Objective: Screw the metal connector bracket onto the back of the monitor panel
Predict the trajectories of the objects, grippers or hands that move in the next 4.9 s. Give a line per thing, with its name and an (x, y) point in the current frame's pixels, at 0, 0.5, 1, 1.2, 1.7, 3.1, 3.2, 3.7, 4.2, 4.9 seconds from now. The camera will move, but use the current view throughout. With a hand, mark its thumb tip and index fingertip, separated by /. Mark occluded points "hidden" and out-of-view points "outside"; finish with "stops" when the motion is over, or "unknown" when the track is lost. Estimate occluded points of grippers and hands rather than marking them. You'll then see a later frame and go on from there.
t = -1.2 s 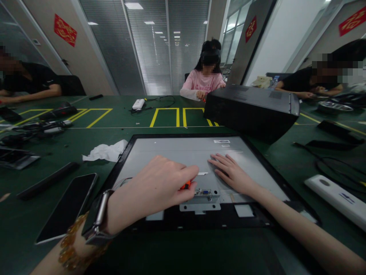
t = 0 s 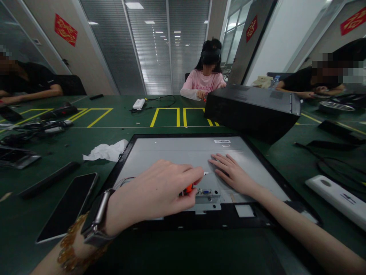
orange and black screwdriver: (188, 189) (189, 185) (188, 186) (189, 182) (186, 180) (190, 184) (189, 187) (189, 187) (190, 188) (190, 184)
left hand: (189, 190)/(191, 190) (203, 191)/(188, 189) (198, 190)/(189, 188) (195, 185)/(189, 185) (199, 183)/(187, 181) (193, 184)/(192, 183) (191, 186)/(194, 185) (198, 179)/(190, 181) (207, 193)/(191, 190) (203, 189)/(188, 186)

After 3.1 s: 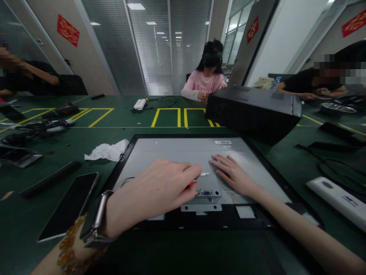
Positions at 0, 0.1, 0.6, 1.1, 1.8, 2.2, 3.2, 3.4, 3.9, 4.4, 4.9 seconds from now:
left hand: (193, 184)/(192, 183) (191, 187)/(194, 185) (198, 180)/(190, 182) (207, 193)/(191, 190) (203, 190)/(188, 187) (198, 191)/(191, 188) (191, 182)/(192, 180) (191, 189)/(195, 184) (192, 187)/(193, 185) (197, 184)/(191, 183) (191, 182)/(192, 181)

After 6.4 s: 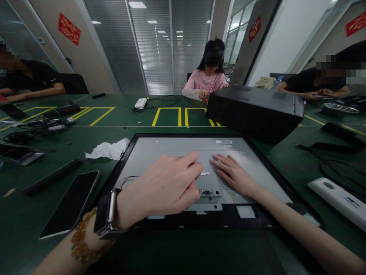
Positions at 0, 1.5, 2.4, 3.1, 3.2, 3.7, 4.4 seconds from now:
left hand: (193, 180)/(191, 183) (195, 187)/(186, 185) (205, 188)/(189, 180) (191, 176)/(191, 177) (192, 176)/(190, 177) (193, 184)/(183, 186) (186, 186)/(191, 182)

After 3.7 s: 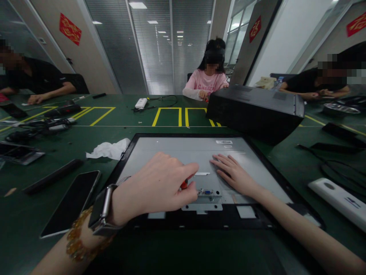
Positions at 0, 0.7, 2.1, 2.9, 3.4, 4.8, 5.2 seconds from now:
orange and black screwdriver: (184, 185) (186, 187) (193, 182) (193, 182) (199, 174) (215, 184) (212, 190)
left hand: (193, 183)/(184, 185) (186, 185)/(191, 182) (200, 192)/(194, 183) (199, 188)/(195, 182) (204, 180)/(207, 166) (218, 189)/(220, 181) (212, 197)/(217, 193)

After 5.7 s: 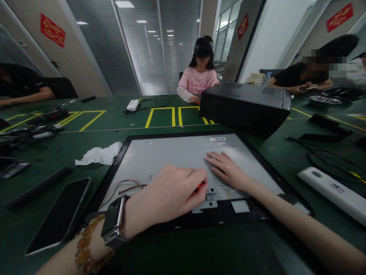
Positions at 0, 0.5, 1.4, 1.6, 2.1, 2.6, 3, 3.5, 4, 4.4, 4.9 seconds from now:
orange and black screwdriver: (200, 187) (197, 189) (194, 193) (194, 188) (196, 191) (197, 189) (194, 189) (196, 191) (197, 187) (197, 192) (196, 189)
left hand: (203, 186)/(201, 189) (196, 190)/(199, 188) (210, 202)/(192, 188) (206, 192)/(193, 186) (198, 194)/(198, 191) (197, 194)/(198, 190) (206, 192)/(192, 190) (195, 194)/(199, 191) (198, 192)/(197, 185) (199, 197)/(196, 192) (204, 192)/(196, 188)

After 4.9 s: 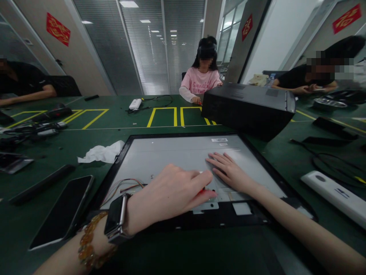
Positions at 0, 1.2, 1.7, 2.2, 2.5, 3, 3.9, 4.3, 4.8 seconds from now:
left hand: (211, 193)/(203, 188) (210, 192)/(201, 187) (208, 182)/(201, 177) (209, 184)/(200, 178) (206, 195)/(202, 190) (208, 184)/(204, 183) (204, 187)/(204, 186) (208, 190)/(201, 187) (209, 183)/(199, 172)

